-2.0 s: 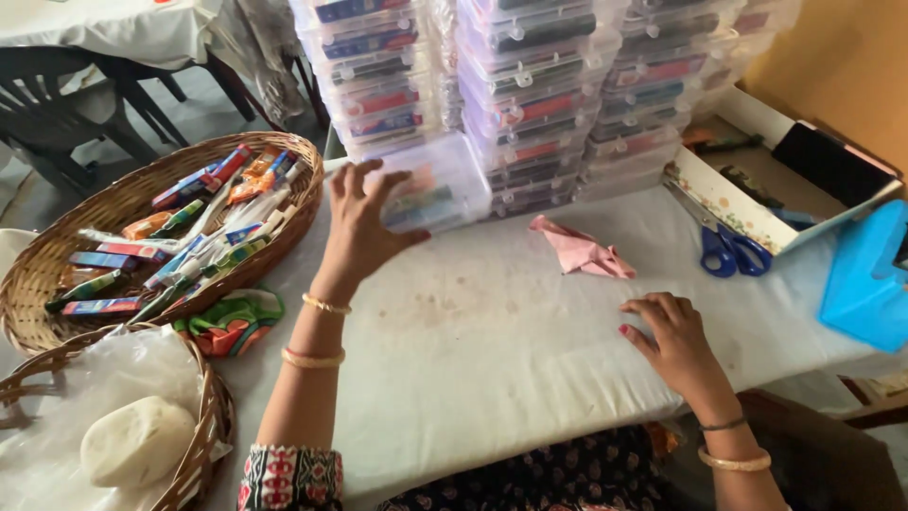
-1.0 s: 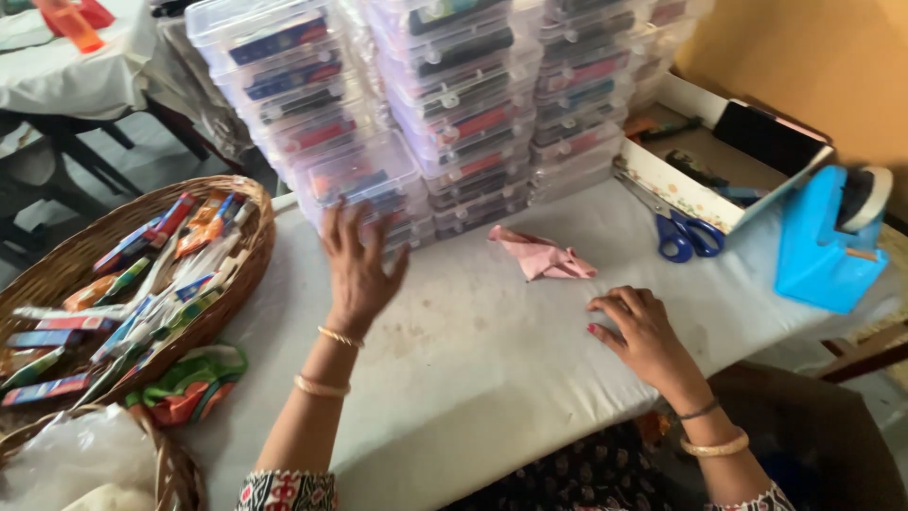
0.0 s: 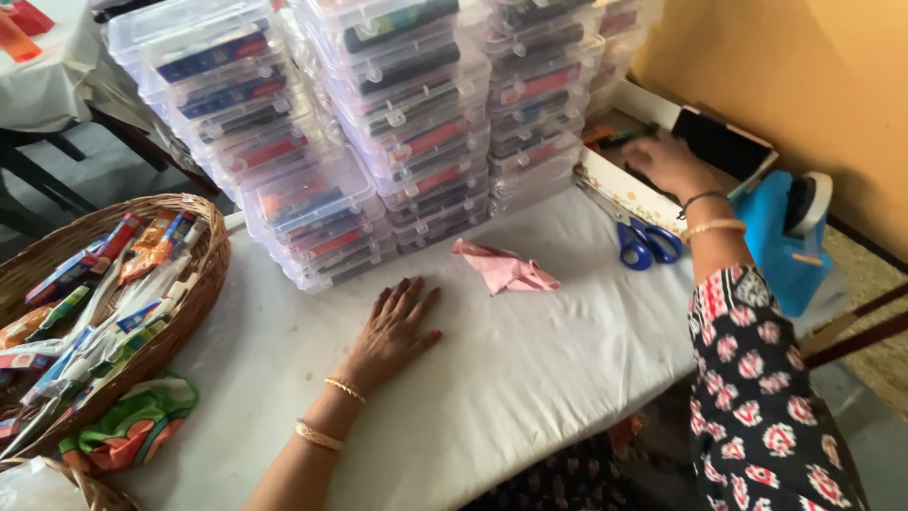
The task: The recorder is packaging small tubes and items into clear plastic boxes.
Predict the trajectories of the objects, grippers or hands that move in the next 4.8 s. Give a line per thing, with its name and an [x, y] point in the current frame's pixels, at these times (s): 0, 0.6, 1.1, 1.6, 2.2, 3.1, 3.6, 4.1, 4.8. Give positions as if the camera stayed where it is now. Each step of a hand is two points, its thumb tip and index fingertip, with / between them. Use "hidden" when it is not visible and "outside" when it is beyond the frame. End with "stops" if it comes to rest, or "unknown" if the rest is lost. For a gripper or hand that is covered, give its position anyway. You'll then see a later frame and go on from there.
pink cloth: [505, 270] [505, 270] [505, 270] [505, 270] [505, 270] [537, 264] [402, 310] [429, 298] [421, 306]
small red and blue toothpaste carton: hidden hidden [676, 120] [655, 181] [667, 107] [428, 297] hidden hidden [473, 293]
small dark bottle with green label: hidden hidden hidden hidden [659, 146] [429, 334] [424, 325] [419, 317] [428, 319]
left hand: [438, 333]/[434, 286] [443, 332]/[439, 286] [446, 332]/[441, 287] [444, 335]/[439, 290] [442, 326]/[437, 284] [417, 308]/[397, 271] [413, 306]/[401, 278] [398, 321]/[398, 287] [404, 318]/[396, 302]
right hand: [630, 155]/[630, 147] [636, 184]/[636, 164] [680, 118]/[672, 119] [659, 191]/[658, 165] [642, 153]/[647, 127] [515, 272]/[502, 247] [413, 333]/[393, 301] [424, 290]/[438, 282] [417, 313]/[420, 297]

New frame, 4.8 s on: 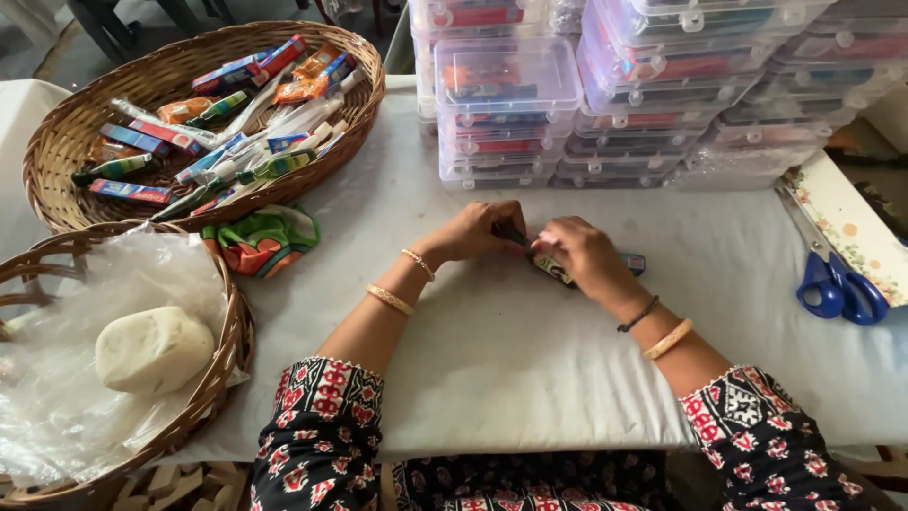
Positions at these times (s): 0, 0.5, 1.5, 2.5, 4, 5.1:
pink cloth: [546, 247] [571, 214] [571, 223] [576, 233] [618, 211] [621, 200]
small red and blue toothpaste carton: [603, 257] [582, 244] [543, 220] [554, 219] [559, 233] [562, 238]
left hand: [521, 251]/[517, 232] [532, 246]/[531, 224] [514, 245]/[512, 220] [545, 206]/[542, 179] [551, 228]/[554, 211] [554, 235]/[558, 216]
right hand: [537, 252]/[546, 238] [563, 237]/[572, 219] [560, 240]/[571, 212] [554, 240]/[560, 215] [604, 207]/[622, 202] outside

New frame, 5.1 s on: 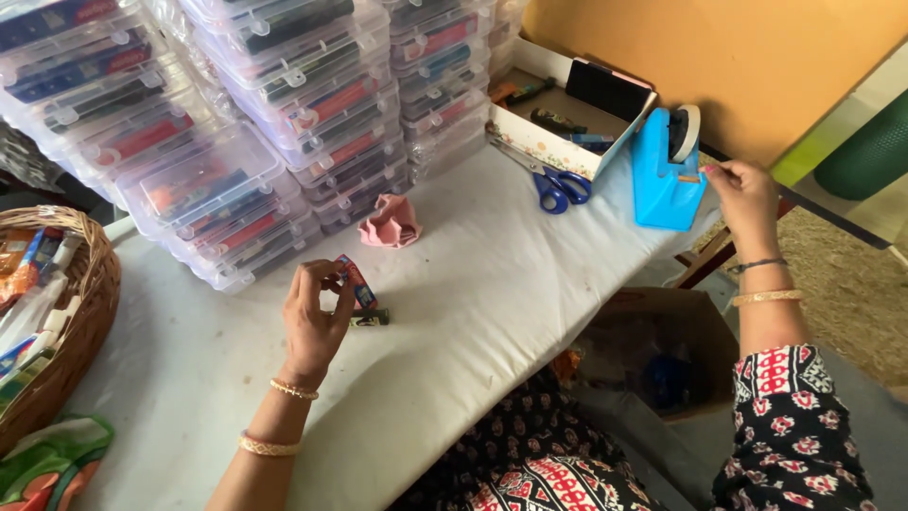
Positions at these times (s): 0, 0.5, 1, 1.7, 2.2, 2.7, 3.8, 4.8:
left hand: [349, 284]/[339, 268] [350, 287]/[341, 268] [348, 286]/[337, 269] [348, 288]/[337, 269] [349, 288]/[338, 268] [351, 288]/[340, 270] [361, 285]/[345, 277] [366, 290]/[349, 291]
right hand: [707, 168]/[708, 172] [690, 169]/[691, 169] [693, 173]/[700, 173] [703, 168]/[712, 169] [683, 192]/[714, 174] [683, 204]/[701, 205] [354, 270]/[347, 253] [371, 272]/[370, 268]

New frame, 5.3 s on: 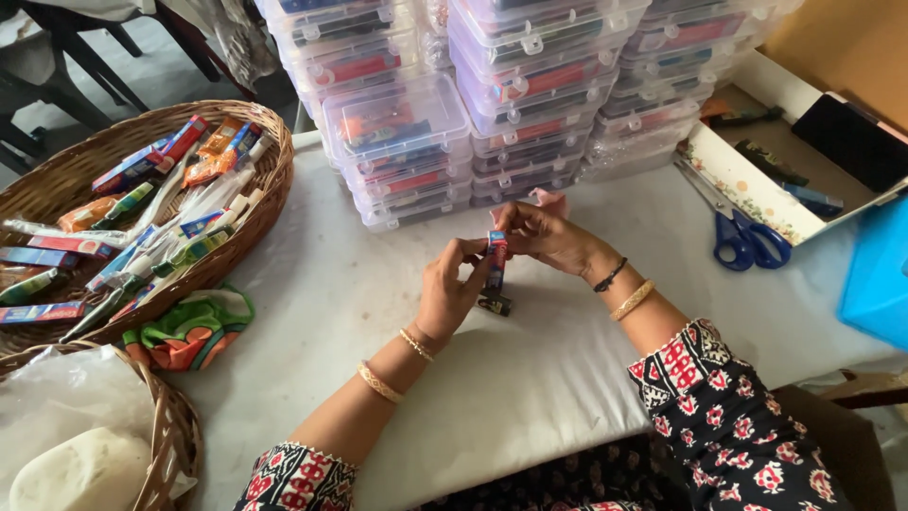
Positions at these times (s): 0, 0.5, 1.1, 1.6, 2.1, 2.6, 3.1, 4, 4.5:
pink cloth: [548, 203] [517, 222] [491, 269] [539, 260] [556, 271] stops
small red and blue toothpaste carton: [495, 261] [471, 255] [465, 267] [471, 261] [468, 262] stops
small orange tube: [714, 108] [714, 108] [714, 108] [714, 108] [714, 108] [714, 108] [660, 140] [545, 207] [441, 254]
left hand: [491, 258]/[482, 243] [452, 238]/[442, 219] [458, 268]/[465, 250] [437, 270]/[437, 248] [416, 258]/[421, 249] [415, 258]/[420, 249] [417, 257]/[421, 249] [413, 216]/[444, 223] [429, 249]/[429, 228]
right hand: [506, 241]/[502, 236] [524, 226]/[521, 199] [491, 281]/[487, 253] [543, 268]/[540, 249] [712, 117]/[722, 121] [739, 152]/[741, 137] [683, 121]/[688, 109] [558, 226]/[545, 196] [536, 273]/[510, 230]

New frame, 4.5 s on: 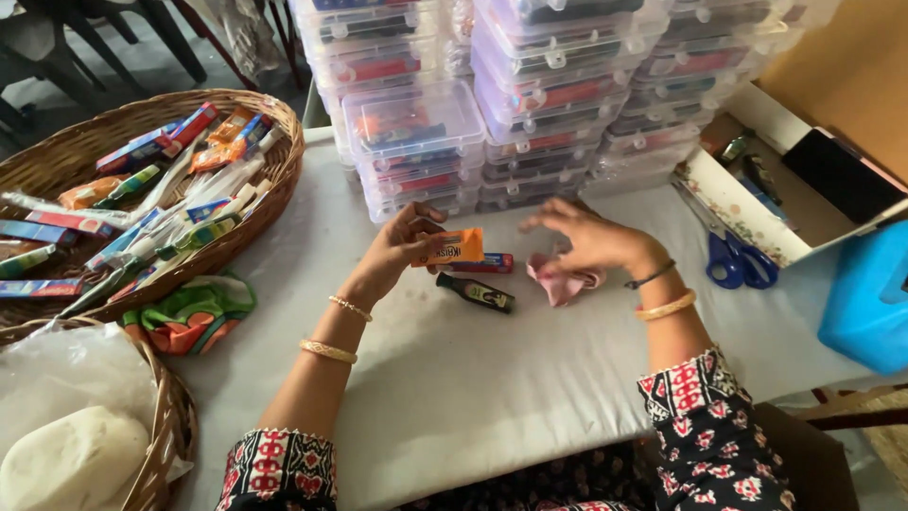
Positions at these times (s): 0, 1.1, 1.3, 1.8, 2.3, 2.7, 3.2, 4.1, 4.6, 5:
pink cloth: [562, 281] [476, 244] [472, 241] [506, 214] [516, 203] [528, 204] [482, 244] [556, 217] [527, 264] [517, 258]
small orange tube: [450, 248] hidden hidden [465, 224] [488, 234] [506, 252] [472, 206] [453, 225] [465, 234] [466, 232]
left hand: [440, 241]/[441, 221] [463, 250]/[464, 201] [452, 234]/[446, 194] [443, 224]/[447, 204] [478, 252]/[461, 238] [501, 268]/[494, 242] [469, 233]/[463, 226] [449, 225]/[436, 210] [446, 238]/[436, 219] [444, 247]/[456, 231]
right hand: [543, 273]/[521, 229] [473, 245]/[468, 221] [471, 264]/[465, 237] [500, 234]/[499, 240] [515, 221]/[486, 208] [514, 214]/[510, 217] [471, 265]/[464, 260] [560, 221]/[564, 210] [533, 264]/[519, 244] [524, 254]/[512, 239]

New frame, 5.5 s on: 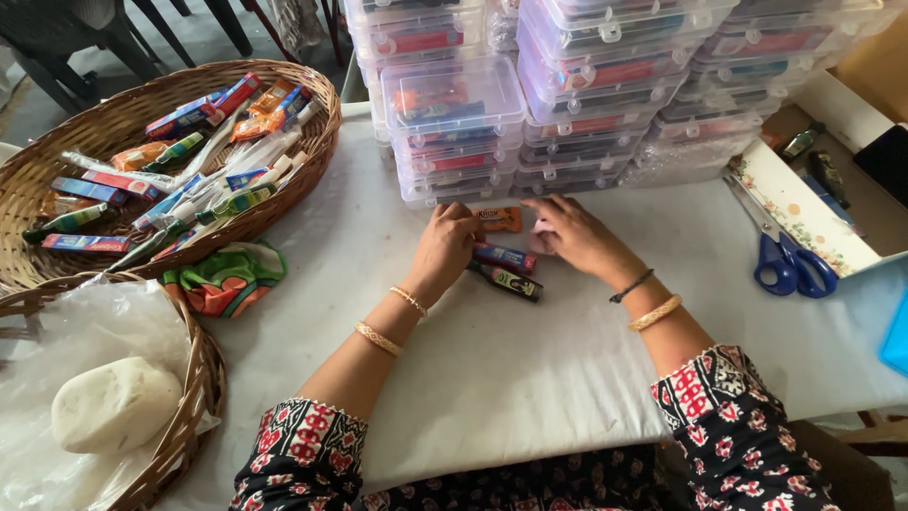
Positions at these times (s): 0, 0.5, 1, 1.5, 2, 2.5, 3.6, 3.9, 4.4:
pink cloth: [542, 231] [529, 237] [534, 238] [535, 228] [536, 222] [538, 219] [493, 252] stops
rounded white stone: [115, 403] [115, 403] [115, 403] [115, 403] [115, 403] [115, 403] [96, 400] [97, 390] [72, 383]
left hand: [469, 235]/[480, 236] [470, 234]/[476, 213] [485, 239]/[481, 230] [391, 290]/[387, 278] [43, 406]/[16, 394] [62, 410]/[46, 407] [38, 405]/[41, 403] [12, 416]/[6, 405] outside
right hand: [544, 238]/[525, 206] [529, 243]/[514, 211] [526, 239]/[518, 221] [531, 229]/[519, 215] [530, 230]/[520, 213] [533, 229]/[524, 210] [123, 449]/[30, 391] [107, 440]/[40, 368] [84, 443]/[20, 358]

